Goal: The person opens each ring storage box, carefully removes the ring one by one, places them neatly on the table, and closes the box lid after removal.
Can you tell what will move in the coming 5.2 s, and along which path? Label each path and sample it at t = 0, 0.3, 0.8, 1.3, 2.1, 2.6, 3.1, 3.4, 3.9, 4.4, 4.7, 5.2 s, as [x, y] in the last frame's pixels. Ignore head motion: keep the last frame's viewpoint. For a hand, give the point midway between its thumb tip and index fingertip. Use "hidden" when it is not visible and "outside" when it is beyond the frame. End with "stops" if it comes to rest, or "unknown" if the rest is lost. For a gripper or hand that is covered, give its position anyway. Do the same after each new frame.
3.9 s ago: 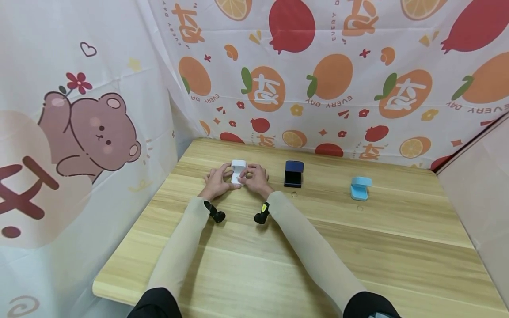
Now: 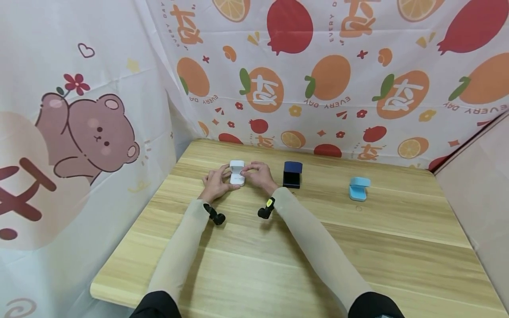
small silver ring: [241, 174] [240, 173] [240, 175] [240, 177] [239, 184] [238, 187] [237, 189] [237, 189] [236, 190] [237, 191] hidden hidden
right hand: [228, 172] [229, 172] [228, 174] [228, 175] [228, 182] [227, 186] [226, 188] stops

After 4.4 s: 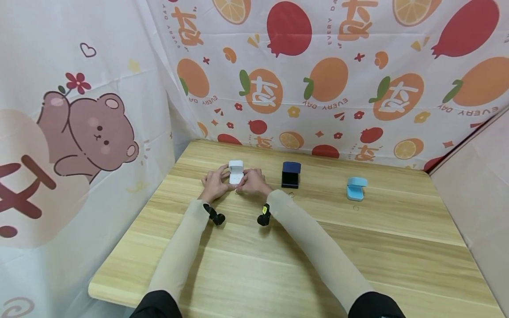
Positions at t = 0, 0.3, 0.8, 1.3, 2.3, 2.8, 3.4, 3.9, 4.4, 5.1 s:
left hand: [219, 175] [219, 175] [219, 175] [218, 175] [220, 177] [218, 175] [212, 170] [224, 154] [240, 144] [255, 133]
right hand: [224, 191] [225, 191] [224, 192] [224, 191] [229, 179] [229, 175] [233, 166] [241, 146] [258, 134] [281, 128]

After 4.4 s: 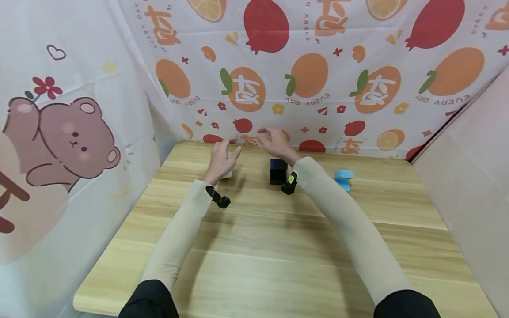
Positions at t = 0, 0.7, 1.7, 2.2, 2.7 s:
left hand: [225, 143] [239, 132] [251, 130] [253, 134] [253, 139]
right hand: [243, 133] [265, 126] [288, 129] [292, 132] [293, 137]

